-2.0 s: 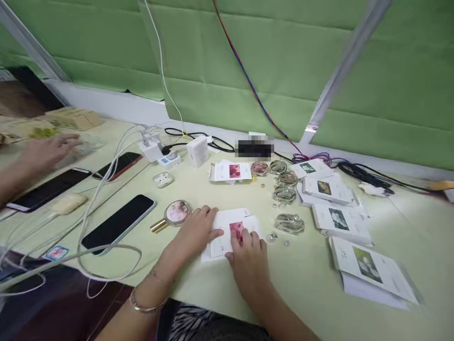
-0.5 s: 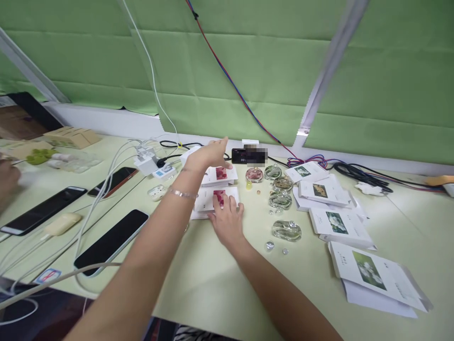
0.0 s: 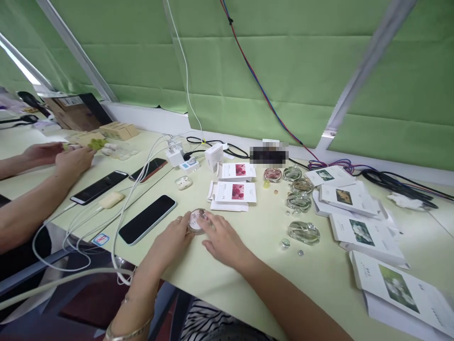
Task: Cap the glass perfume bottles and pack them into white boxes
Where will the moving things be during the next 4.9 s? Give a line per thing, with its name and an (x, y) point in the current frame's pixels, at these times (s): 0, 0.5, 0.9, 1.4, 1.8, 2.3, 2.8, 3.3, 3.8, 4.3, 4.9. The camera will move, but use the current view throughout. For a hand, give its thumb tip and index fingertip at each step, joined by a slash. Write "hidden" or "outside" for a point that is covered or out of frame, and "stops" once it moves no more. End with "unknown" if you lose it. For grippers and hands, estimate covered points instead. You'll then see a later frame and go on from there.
round pink glass perfume bottle: (198, 221) (251, 242) (251, 231) (251, 230) (248, 231) (247, 232) (233, 259) (268, 181) (268, 188) stops
gold bottle cap: hidden (255, 237) (258, 225) (262, 210) (264, 202) stops
small gold spray nozzle: hidden hidden hidden (255, 227) hidden hidden hidden hidden hidden (275, 205) (275, 205)
white box with green jasmine picture: (214, 156) (214, 156) (214, 156) (214, 156) (214, 156) (214, 156) (214, 156) (214, 156) (214, 156) (212, 150) (264, 296)
left hand: (191, 233)/(193, 215) (246, 248)/(252, 233) (250, 241)/(251, 232) (249, 237)/(249, 229) (247, 239)/(247, 237) (248, 240)/(251, 238) (232, 280)/(241, 267) (266, 186)/(269, 179) (266, 187)/(268, 180) (213, 146)/(207, 142) (250, 269)/(266, 281)
right hand: (205, 239)/(200, 219) (251, 248)/(249, 231) (262, 223)/(255, 220) (258, 205)/(258, 200) (260, 232)/(256, 234) (268, 231)/(260, 237) (359, 180)/(331, 196) (277, 208)/(277, 201) (278, 204)/(274, 203) (318, 251)/(311, 244) (267, 326)/(264, 252)

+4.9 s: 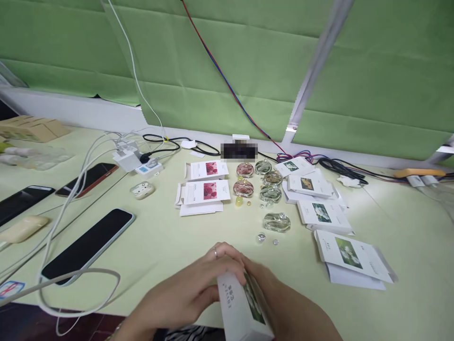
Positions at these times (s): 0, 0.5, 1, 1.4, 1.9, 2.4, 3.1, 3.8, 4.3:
white box with green jasmine picture: (243, 305) (246, 285) (245, 283) (243, 280) (247, 288) (240, 287) (240, 277) (274, 291) hidden
left hand: (226, 283)/(243, 290) (230, 255)/(239, 258) (220, 264)/(224, 264) (220, 293)/(237, 277) (235, 268)/(243, 265) (228, 268)/(232, 271) (226, 278)/(234, 277) (204, 254)/(214, 249) (208, 250)/(216, 233)
right hand: (250, 334)/(241, 256) (252, 309)/(247, 257) (250, 304)/(248, 257) (250, 301)/(250, 256) (256, 297)/(257, 268) (247, 297)/(245, 270) (245, 296)/(249, 254) (288, 311)/(280, 273) unknown

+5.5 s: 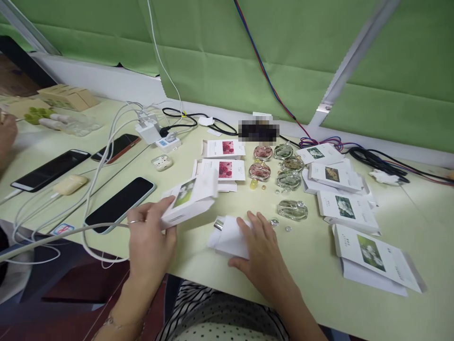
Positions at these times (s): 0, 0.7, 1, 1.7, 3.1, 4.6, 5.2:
white box with green jasmine picture: (190, 195) (199, 209) (199, 208) (204, 206) (195, 208) (178, 211) (178, 211)
white cardboard inner sleeve: (234, 239) (234, 246) (245, 259) (303, 240) (214, 213) stops
round clear glass perfume bottle: hidden hidden hidden (242, 251) (235, 259) (247, 239) (247, 237)
silver bottle cap: (219, 224) (223, 237) (225, 242) (222, 240) (222, 242) (249, 233) (248, 210)
left hand: (173, 219)/(171, 200) (210, 233)/(224, 224) (219, 239)/(223, 235) (210, 233)/(206, 196) (205, 226)/(201, 199) (244, 243)/(253, 228) (240, 245)/(250, 229)
right hand: (233, 256)/(238, 223) (234, 266)/(236, 231) (248, 280)/(245, 243) (303, 257)/(322, 222) (228, 244)/(222, 240) (251, 239)/(245, 232) (252, 214)/(250, 215)

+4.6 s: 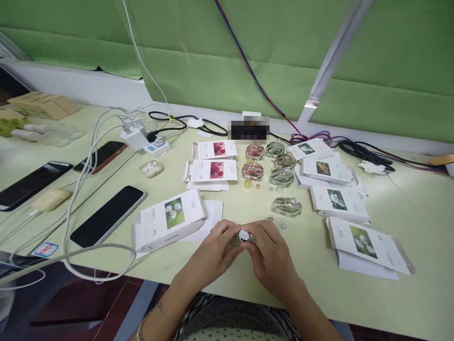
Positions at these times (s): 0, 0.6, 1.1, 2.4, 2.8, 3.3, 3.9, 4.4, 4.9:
white box with green jasmine picture: (171, 218) (171, 218) (171, 218) (171, 218) (175, 217) (165, 206) (167, 203) stops
round clear glass perfume bottle: (243, 241) (243, 239) (241, 240) (241, 240) (245, 222) (245, 203) stops
silver bottle cap: (244, 235) (243, 211) (240, 211) (240, 211) (240, 211) hidden hidden hidden hidden
small silver spray nozzle: hidden (244, 236) (262, 222) hidden hidden hidden hidden hidden hidden
white box with green jasmine picture: (365, 243) (365, 243) (365, 243) (365, 243) (365, 243) (365, 243) (365, 229) (352, 232) (247, 277)
left hand: (241, 245)/(249, 229) (237, 247)/(246, 230) (238, 247)/(245, 231) (228, 253)/(231, 229) (205, 234)/(210, 210) (200, 220)/(207, 206) (236, 257)/(239, 248) (234, 260)/(238, 250) (228, 302)/(239, 247)
right hand: (247, 240)/(240, 234) (247, 214)/(245, 215) (262, 231)/(257, 234) (252, 247)/(247, 231) (256, 228)/(253, 218) (287, 230)/(297, 204) (419, 264)/(414, 250) (387, 263)/(386, 239) (292, 290)/(275, 276)

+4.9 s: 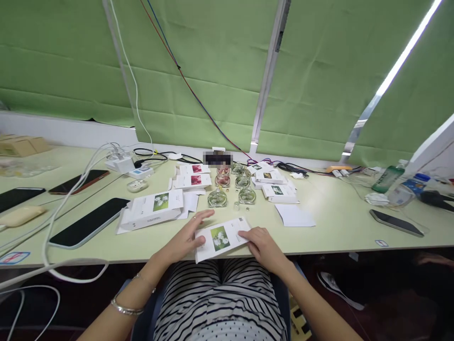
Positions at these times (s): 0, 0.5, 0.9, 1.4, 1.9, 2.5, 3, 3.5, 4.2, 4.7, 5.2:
white box with green jasmine picture: (222, 238) (224, 230) (222, 231) (224, 232) (223, 232) (223, 233) (223, 233) (223, 233) (240, 222) (225, 217) (219, 211)
left hand: (208, 237)/(215, 214) (214, 245)/(218, 217) (213, 244)/(219, 220) (215, 245)/(220, 221) (214, 245)/(220, 221) (213, 246)/(219, 221) (214, 245)/(219, 221) (215, 244)/(219, 220) (206, 233)/(216, 224) (216, 234)/(214, 226) (213, 229)/(208, 225)
right hand: (252, 239)/(241, 233) (248, 240)/(244, 215) (246, 244)/(241, 220) (247, 247)/(244, 226) (247, 247)/(244, 228) (247, 247)/(246, 230) (246, 245)/(248, 231) (242, 253)/(239, 219) (240, 237)/(237, 222) (232, 241)/(232, 225) (276, 217)/(277, 208)

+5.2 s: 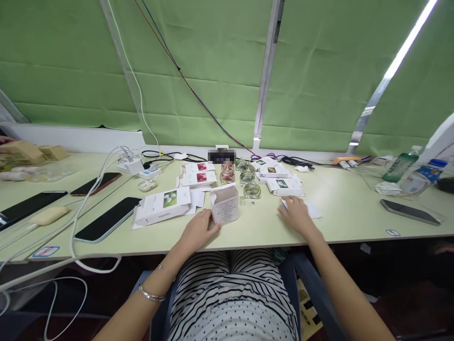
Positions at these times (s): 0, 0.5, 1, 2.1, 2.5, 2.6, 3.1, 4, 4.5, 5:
white cardboard inner sleeve: (304, 208) (276, 226) (256, 229) (264, 230) (264, 231) (264, 231) (265, 228) (263, 230) (266, 223) (272, 194)
left hand: (220, 222)/(215, 219) (212, 224)/(203, 206) (247, 247)/(248, 230) (262, 248)/(254, 215) (262, 252)/(256, 214) (262, 252)/(256, 214) (262, 242)/(255, 213) (266, 243)/(260, 217) unknown
right hand: (281, 209)/(282, 201) (285, 244)/(276, 225) (266, 249)/(258, 218) (269, 250)/(262, 213) (269, 251)/(262, 214) (269, 251)/(262, 214) (268, 244)/(265, 212) (274, 244)/(266, 216) (277, 243)/(272, 214) (268, 221)/(266, 199)

